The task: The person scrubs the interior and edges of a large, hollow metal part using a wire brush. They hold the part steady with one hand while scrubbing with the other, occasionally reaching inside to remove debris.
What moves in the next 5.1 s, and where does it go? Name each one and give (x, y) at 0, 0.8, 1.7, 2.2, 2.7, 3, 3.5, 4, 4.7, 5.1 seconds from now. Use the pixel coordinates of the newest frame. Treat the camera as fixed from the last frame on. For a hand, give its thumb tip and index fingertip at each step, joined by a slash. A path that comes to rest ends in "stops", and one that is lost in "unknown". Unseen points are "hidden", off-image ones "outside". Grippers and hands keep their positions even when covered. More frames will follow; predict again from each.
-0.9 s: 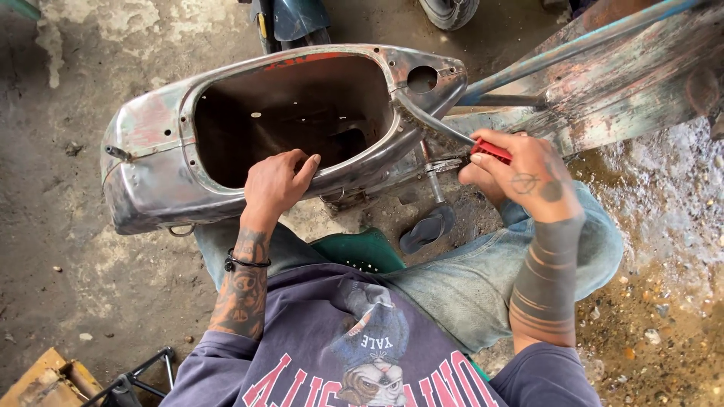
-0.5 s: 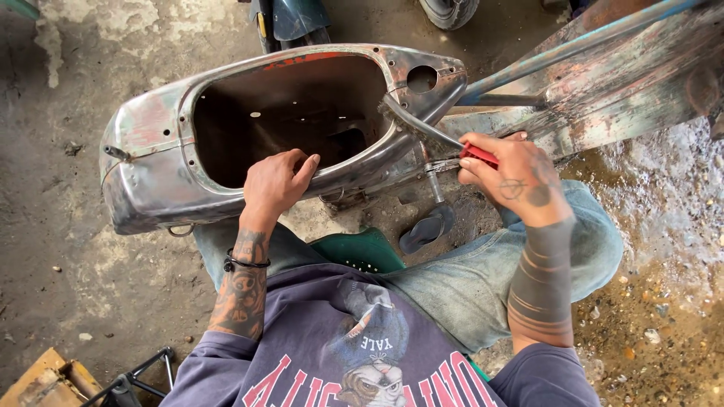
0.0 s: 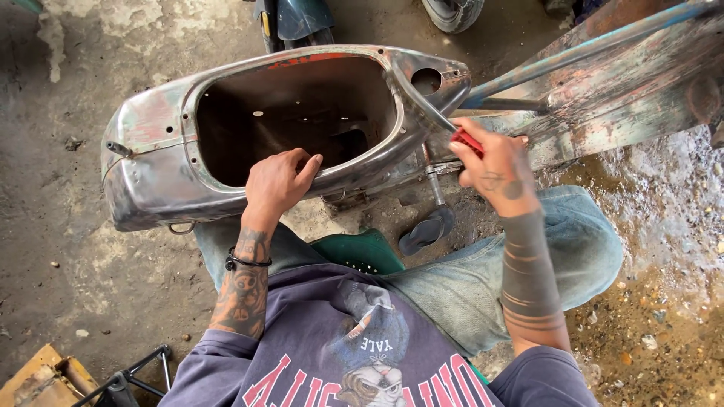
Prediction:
wire brush with red handle: (436, 115) (481, 104) (494, 104) (437, 126) (426, 119) (427, 117) (438, 131) (449, 145) (437, 127) (435, 128)
right hand: (454, 153)/(455, 130) (487, 143)/(488, 115) (510, 140)/(518, 123) (462, 169)/(449, 129) (447, 159)/(441, 119) (447, 161)/(440, 121) (458, 163)/(450, 121) (466, 176)/(455, 136) (457, 161)/(450, 121) (455, 162)/(447, 122)

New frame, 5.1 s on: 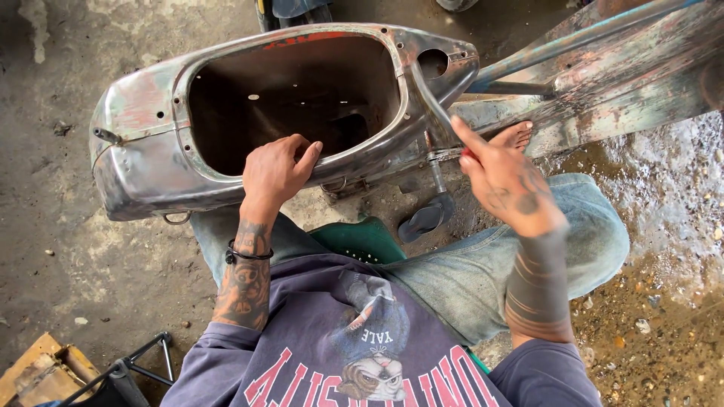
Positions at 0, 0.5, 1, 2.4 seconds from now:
wire brush with red handle: (443, 118) (455, 130) (446, 112) (459, 132)
right hand: (463, 154)/(457, 112) (474, 166)/(462, 125) (466, 156)/(460, 116) (474, 167)/(464, 124)

